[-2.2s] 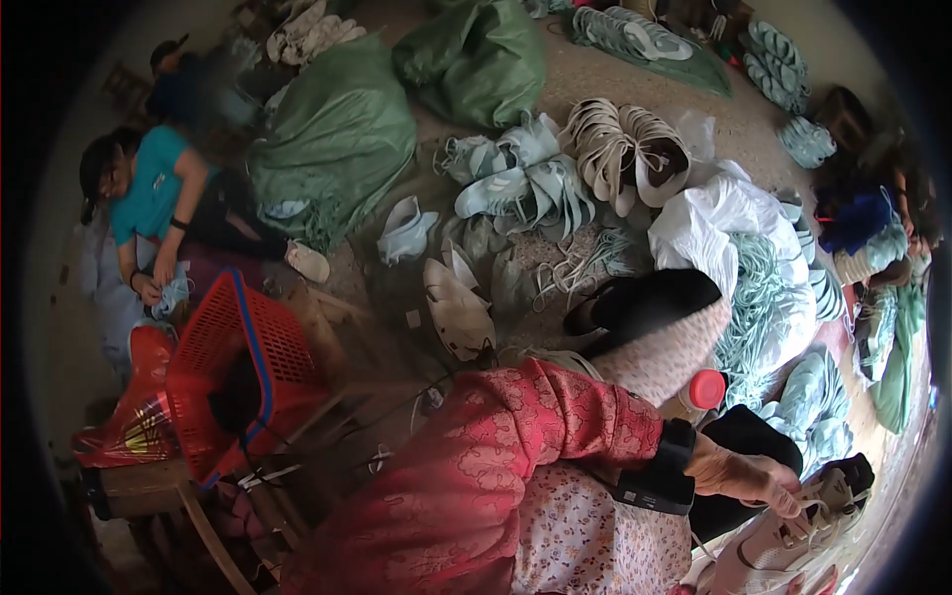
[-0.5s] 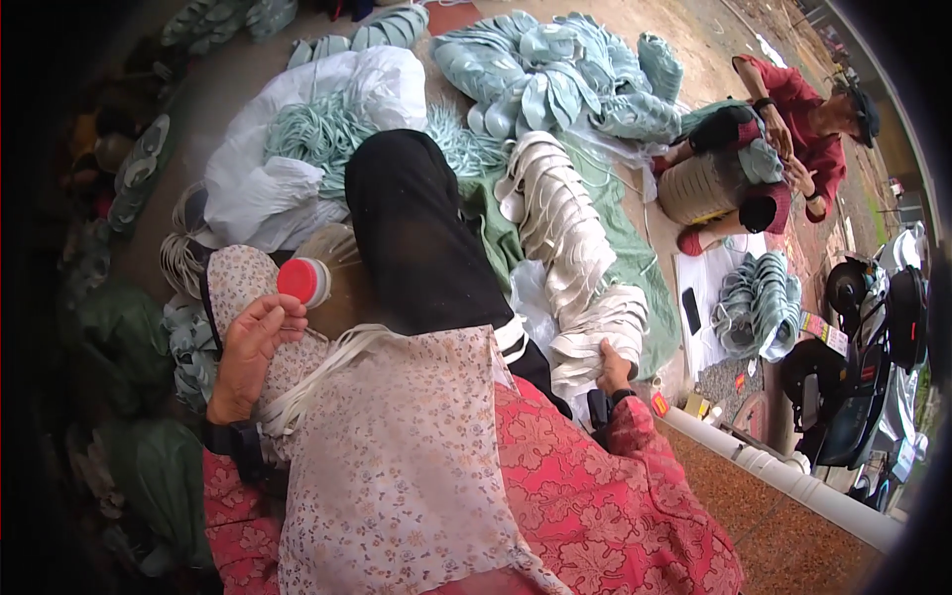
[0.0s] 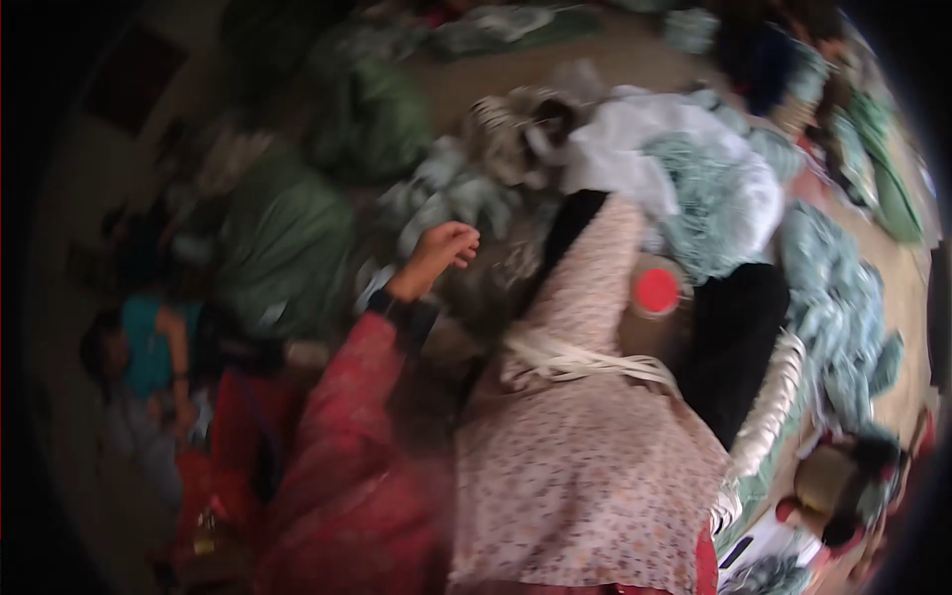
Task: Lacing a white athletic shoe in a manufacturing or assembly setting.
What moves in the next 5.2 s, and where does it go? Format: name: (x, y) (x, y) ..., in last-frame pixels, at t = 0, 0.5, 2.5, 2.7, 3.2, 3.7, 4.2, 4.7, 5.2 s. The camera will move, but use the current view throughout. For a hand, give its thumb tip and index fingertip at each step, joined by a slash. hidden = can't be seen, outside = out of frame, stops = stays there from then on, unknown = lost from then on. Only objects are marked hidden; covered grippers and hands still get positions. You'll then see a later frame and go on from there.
stack of unlaced white shoe uppers: hidden (439, 346) (577, 144) (713, 268) (721, 204) (676, 275) (671, 279) (653, 287) (593, 280)
left hand: (471, 235)/(477, 237) (418, 348)/(411, 350) (497, 132)/(507, 78) (657, 262)/(684, 265) (689, 239)/(708, 253) (599, 333)/(638, 302) (655, 225)/(666, 195) (604, 205)/(618, 181) (538, 196)/(567, 188)
right hand: (665, 497)/(673, 486) (738, 439)/(746, 423) (843, 289)/(822, 262) (802, 208)/(769, 192) (778, 148)/(744, 137) (722, 264)/(717, 210) (724, 257)/(712, 210) (681, 283)/(672, 278) (628, 334)/(627, 303)

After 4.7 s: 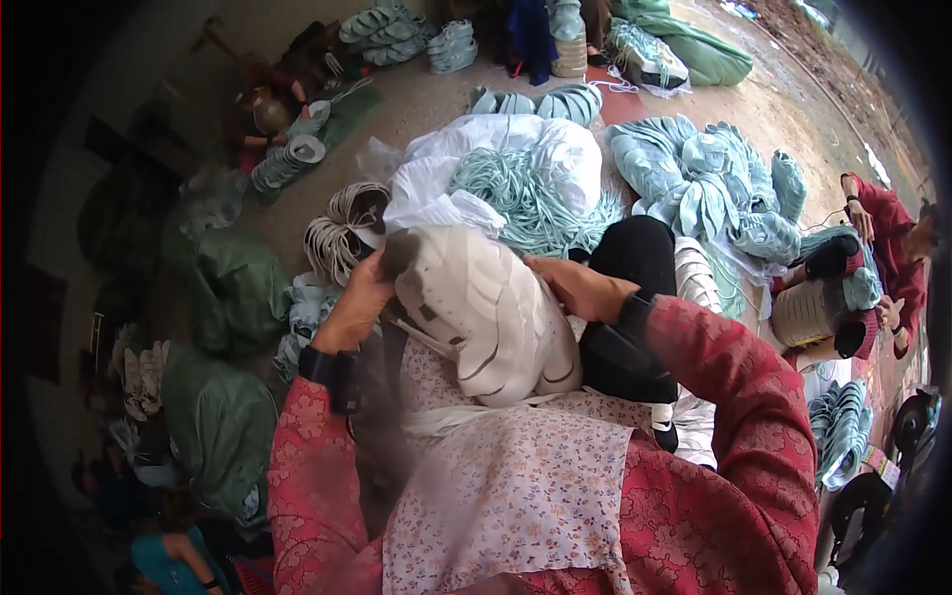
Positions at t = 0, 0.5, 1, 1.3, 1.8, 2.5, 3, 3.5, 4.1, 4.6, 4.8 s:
stack of unlaced white shoe uppers: (483, 312) (420, 345) (468, 299) (484, 307) (493, 313) (480, 323) (503, 314) (500, 331) (506, 296) (510, 297) (514, 317)
left hand: (415, 272)/(419, 244) (365, 298)/(385, 276) (412, 268)/(411, 242) (435, 278)/(432, 248) (446, 308)/(446, 281) (454, 301)/(421, 267) (488, 263)/(476, 240) (470, 377)/(486, 356) (297, 341)/(297, 341) (495, 271)/(468, 223) (508, 260)/(486, 219)
right hand: (526, 284)/(522, 283) (472, 368)/(455, 346) (524, 288)/(525, 291) (544, 250)/(540, 235) (528, 256)/(511, 227) (497, 238)/(491, 223) (524, 241)/(511, 217) (519, 235)/(501, 229) (518, 218)/(507, 204) (529, 236)/(520, 223) (533, 236)/(520, 213)

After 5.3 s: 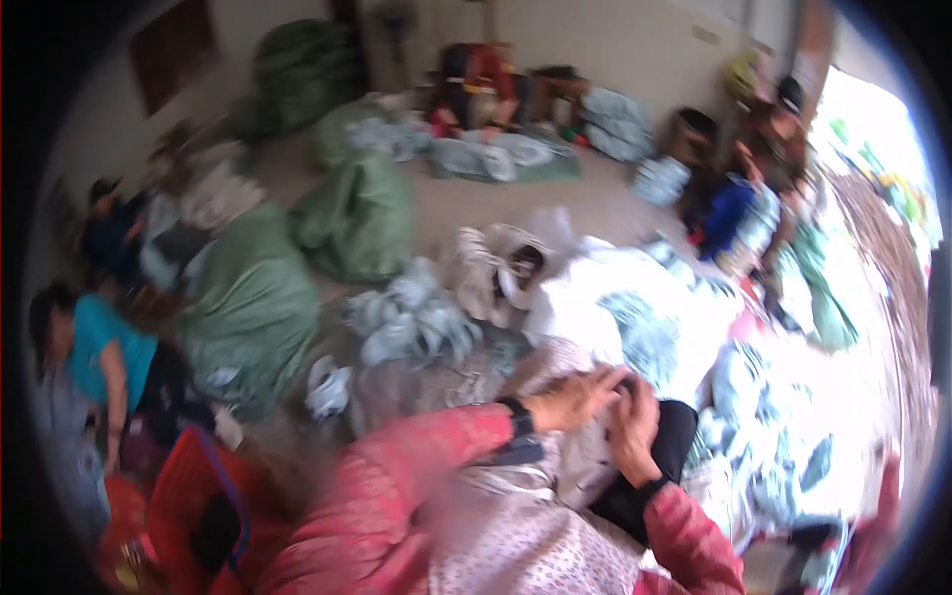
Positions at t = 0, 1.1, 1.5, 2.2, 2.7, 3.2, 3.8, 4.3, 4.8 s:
single white shoelace: hidden hidden hidden (576, 517) (714, 531) (653, 449) (625, 430) (593, 492) (583, 490)
bundle of white shoelaces: (513, 483) (513, 483) (542, 498) (517, 496) (566, 512) stops
left hand: (612, 401)/(623, 368) (505, 333)/(509, 349) (505, 500)/(523, 479) (480, 467)/(478, 463) (597, 509)/(632, 463) (440, 394)/(437, 452) (304, 240)/(320, 230) (313, 250)/(325, 247) (584, 357)/(584, 350)
right hand: (622, 395)/(629, 377) (780, 468)/(765, 451) (616, 537)/(623, 521) (669, 551)/(669, 547) (760, 525)/(750, 534) (758, 481)/(758, 483) (814, 514)/(808, 502) (822, 571)/(828, 559) (744, 411)/(738, 394)

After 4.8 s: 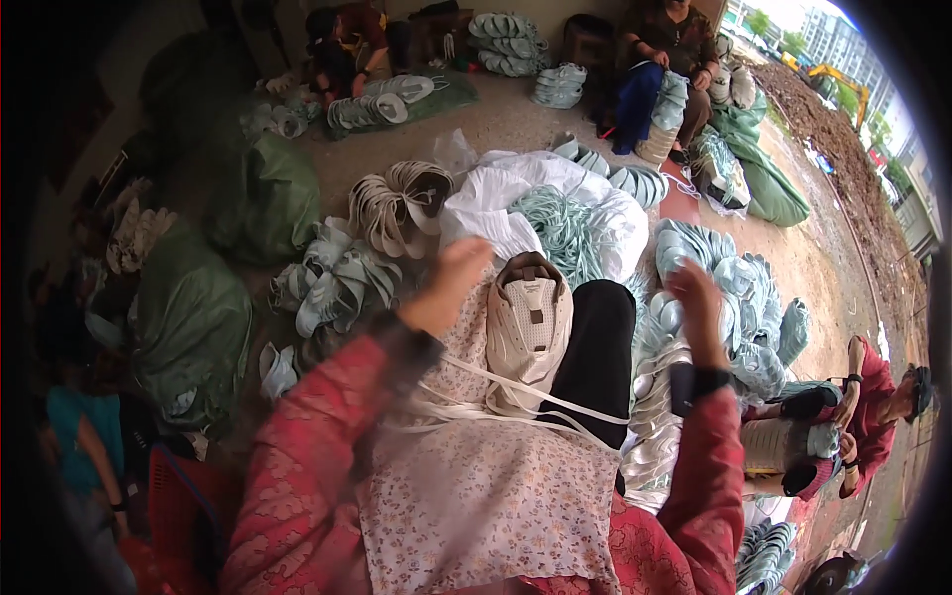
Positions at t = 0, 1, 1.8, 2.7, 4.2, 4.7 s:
single white shoelace: (533, 393) (545, 405) (560, 402) (515, 397) (539, 349) (538, 349)
left hand: (489, 250)/(491, 245) (516, 255)/(521, 256) (498, 400)/(507, 387) (264, 272)/(264, 262) (525, 353)/(525, 347) (525, 353)/(524, 346)
right hand: (690, 275)/(679, 260) (550, 278)/(556, 260) (646, 385)/(639, 373) (816, 392)/(814, 385) (554, 361)/(550, 354) (551, 357)/(549, 351)

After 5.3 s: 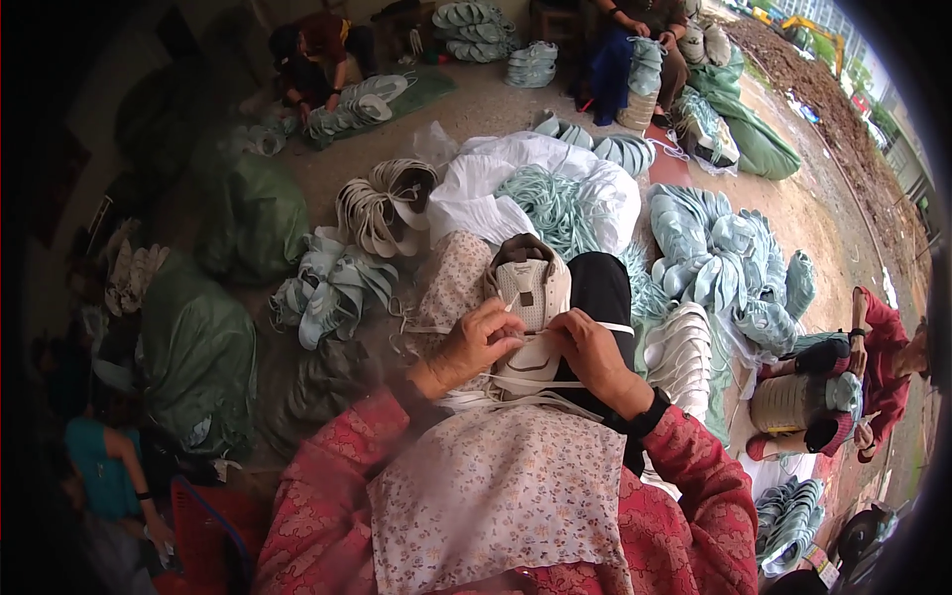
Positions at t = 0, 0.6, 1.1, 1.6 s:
left hand: (520, 345)/(519, 332) (507, 335)/(504, 329) (307, 293)/(308, 293) (314, 290)/(321, 282)
right hand: (553, 339)/(552, 328) (542, 343)/(544, 334) (647, 336)/(642, 343) (837, 367)/(839, 343)

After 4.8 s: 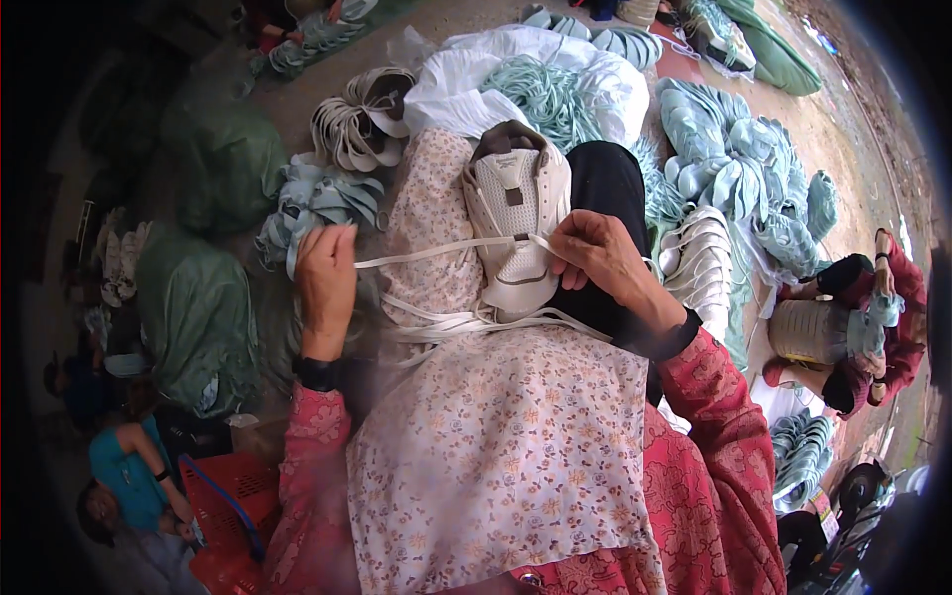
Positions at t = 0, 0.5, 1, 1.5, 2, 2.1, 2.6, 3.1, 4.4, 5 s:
stack of unlaced white shoe uppers: (518, 220) (517, 227) (521, 223) (507, 230) (488, 233) (490, 228) (503, 211) (506, 218) (510, 214) (514, 218)
single white shoelace: (518, 238) (530, 243) (558, 225) (547, 309) (553, 283) (554, 279) (559, 255) (524, 232) (492, 248) (548, 238)
left hand: (347, 230)/(344, 232) (535, 201)/(534, 207) (533, 217)/(531, 216) (522, 231)/(523, 228) (498, 216)/(495, 214) (496, 218)/(491, 215) (525, 221)/(517, 215) (508, 165)/(508, 161) (439, 227)/(442, 230) (497, 257)/(489, 257)
right hand: (556, 239)/(556, 251) (545, 239)/(543, 248) (564, 243)/(540, 202) (536, 251)/(524, 214) (514, 240)/(508, 206) (522, 242)/(518, 213) (545, 242)/(545, 206) (548, 239)/(548, 216) (547, 249)/(538, 234) (672, 226)/(660, 231)

